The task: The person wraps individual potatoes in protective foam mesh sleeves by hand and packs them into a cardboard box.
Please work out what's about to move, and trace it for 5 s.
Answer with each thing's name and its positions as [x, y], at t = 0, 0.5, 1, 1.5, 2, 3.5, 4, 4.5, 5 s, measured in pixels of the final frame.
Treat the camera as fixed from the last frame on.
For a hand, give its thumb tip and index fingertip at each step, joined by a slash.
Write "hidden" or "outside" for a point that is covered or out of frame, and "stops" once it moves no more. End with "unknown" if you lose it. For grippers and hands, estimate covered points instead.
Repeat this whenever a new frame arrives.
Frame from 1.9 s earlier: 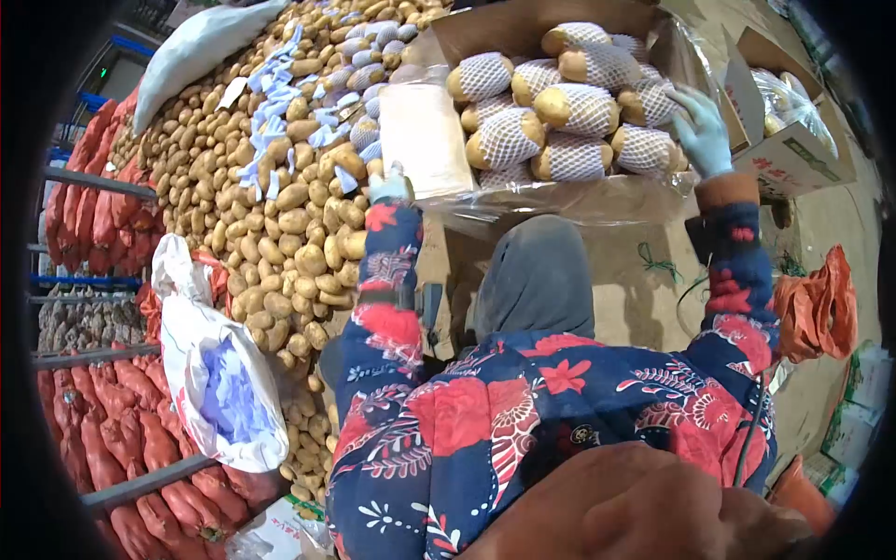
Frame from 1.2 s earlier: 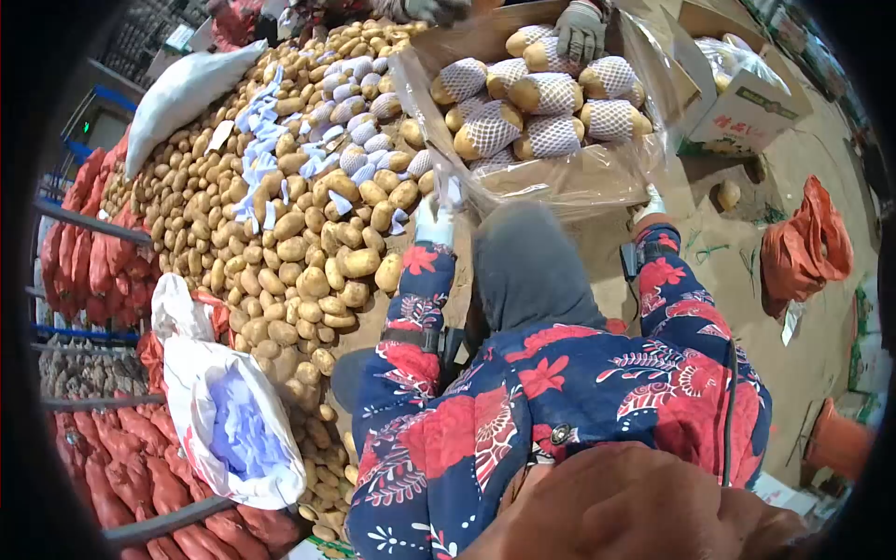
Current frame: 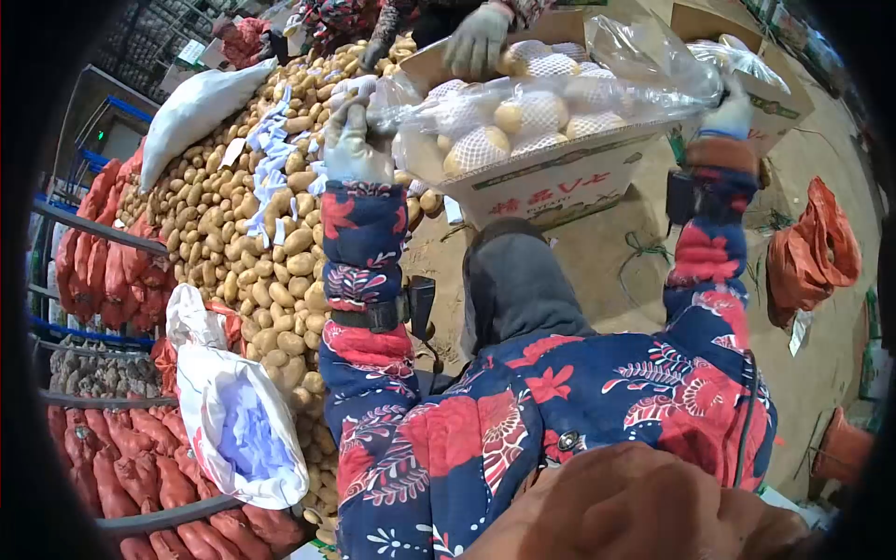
cardboard box of wrapped potatoes: [539, 140] [539, 140] [519, 137] [378, 231] stops
clear plastic box liner: [546, 105] [511, 89] [526, 82] [477, 98] stops
large oval potato: hidden hidden [403, 387] [403, 387] [403, 387] [403, 387] [391, 378] [359, 351] [363, 355]
left hand: [358, 107]/[363, 99] [509, 133]/[516, 112] [324, 335]/[327, 327] [322, 384]/[324, 378] [297, 449]/[296, 439] [292, 521]/[286, 505] [313, 516]/[311, 503] [315, 515]/[315, 502] [308, 506]/[310, 495]
right hand: [710, 68]/[694, 59] [507, 143]/[500, 108] outside [456, 377]/[449, 369] [436, 411]/[437, 407] [423, 394]/[417, 383] [387, 387]/[363, 378] [358, 398]/[357, 394] [332, 354]/[327, 351]

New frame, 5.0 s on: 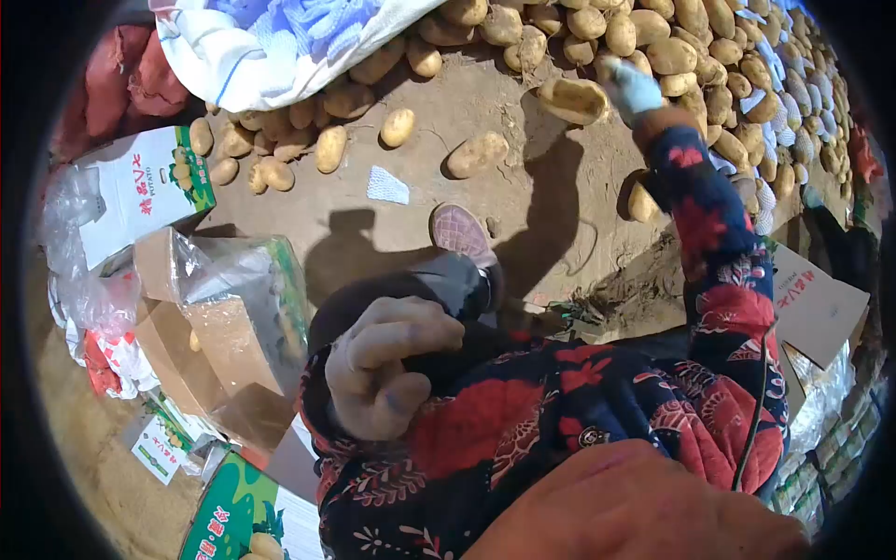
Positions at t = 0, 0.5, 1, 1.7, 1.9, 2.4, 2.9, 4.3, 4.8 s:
left hand: [423, 383]/[435, 327] [423, 320]/[436, 276] [478, 327]/[487, 277] [548, 277]/[540, 250] [573, 267]/[556, 243] [570, 272]/[556, 249] [573, 366]/[573, 312] [574, 374]/[567, 331] [489, 394]/[491, 331]
right hand: [599, 76]/[596, 63] [615, 0]/outside [610, 9]/[631, 12] [706, 72]/[710, 75] [699, 69]/[705, 71] [619, 12]/[622, 7] [630, 296]/[632, 288] [602, 325]/[594, 314] [598, 312]/[594, 297]

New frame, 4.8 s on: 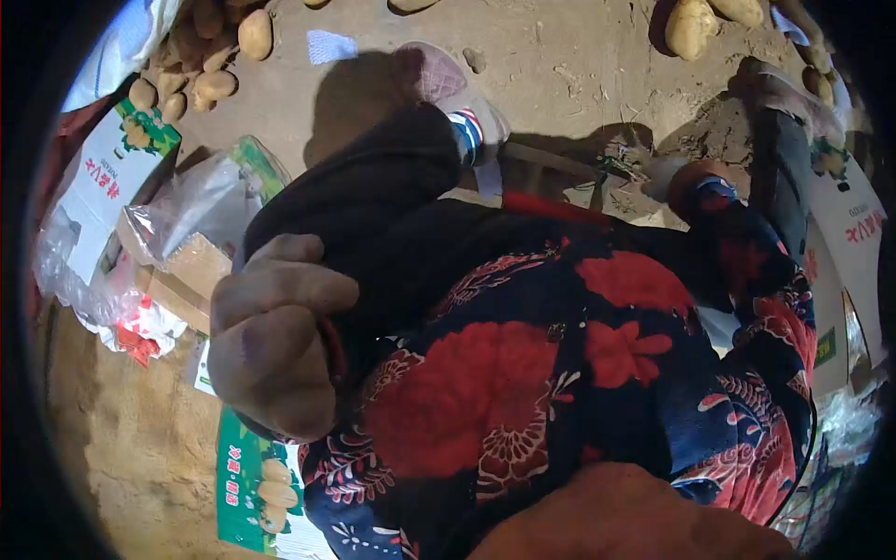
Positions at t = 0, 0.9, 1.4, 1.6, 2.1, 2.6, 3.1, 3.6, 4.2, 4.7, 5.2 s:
foam mesh sleeve: hidden hidden [297, 85] [320, 50] outside [303, 37] outside [95, 90] outside outside outside
small oval potato: outside outside outside outside outside outside outside [157, 319] hidden hidden hidden
small oblong potato: [255, 35] [255, 35] [255, 35] [255, 35] [255, 35] [255, 35] [255, 35] [218, 57] [231, 30] [182, 19] [182, 19]
left hand: [316, 453]/[316, 329] [383, 135]/[379, 135] [277, 75]/[284, 62] [290, 21]/[297, 2] outside outside outside [212, 53]/[198, 72] outside outside [204, 76]/[199, 81]
right hand: [641, 173]/[637, 152] [640, 121]/[641, 99] [664, 27]/[650, 6] outside outside outside outside unknown

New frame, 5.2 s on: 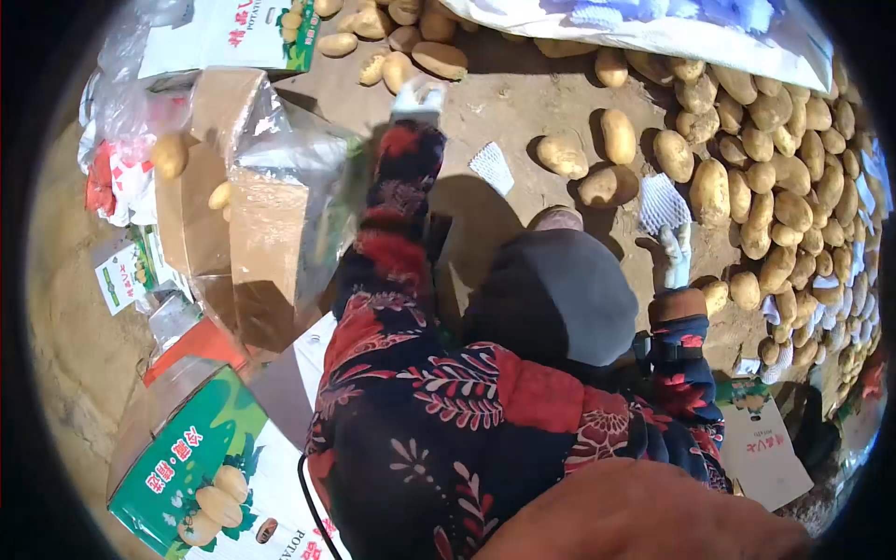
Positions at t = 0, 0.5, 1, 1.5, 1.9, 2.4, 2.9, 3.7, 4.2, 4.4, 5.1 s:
foam mesh sleeve: [662, 204] [664, 214] [651, 174] [632, 212] [635, 221] [622, 226] [659, 221] [728, 254] stops
foam mesh sleeve: [491, 168] [491, 168] [491, 168] hidden hidden hidden hidden [592, 198] [588, 227] [621, 212] [667, 205]
long yellow potato: [440, 59] [494, 96] [549, 143] [653, 187] [655, 200] [642, 212] [661, 222] [727, 249] stops
small blemished potato: hidden hidden [439, 113] [439, 113] [439, 113] [439, 113] [439, 113] [439, 113] [439, 113] [434, 103] [662, 204]
left hand: [442, 80]/[421, 70] [472, 69]/[458, 39] [551, 112]/[544, 107] [626, 182]/[625, 173] [637, 149]/[657, 153] [618, 190]/[628, 170] [608, 186]/[598, 173] [599, 168]/[598, 167] [499, 113]/[476, 94] [457, 104]/[431, 97] [633, 204]/[634, 189]
right hand: [665, 227]/[674, 198] [666, 232]/[675, 208] [614, 214]/[658, 160] [682, 206]/[657, 169] [685, 218]/[658, 178] [675, 233]/[647, 197] [662, 236]/[688, 216] [606, 208]/[609, 199] [595, 221]/[580, 213] [632, 215]/[616, 197] [660, 211]/[688, 192]

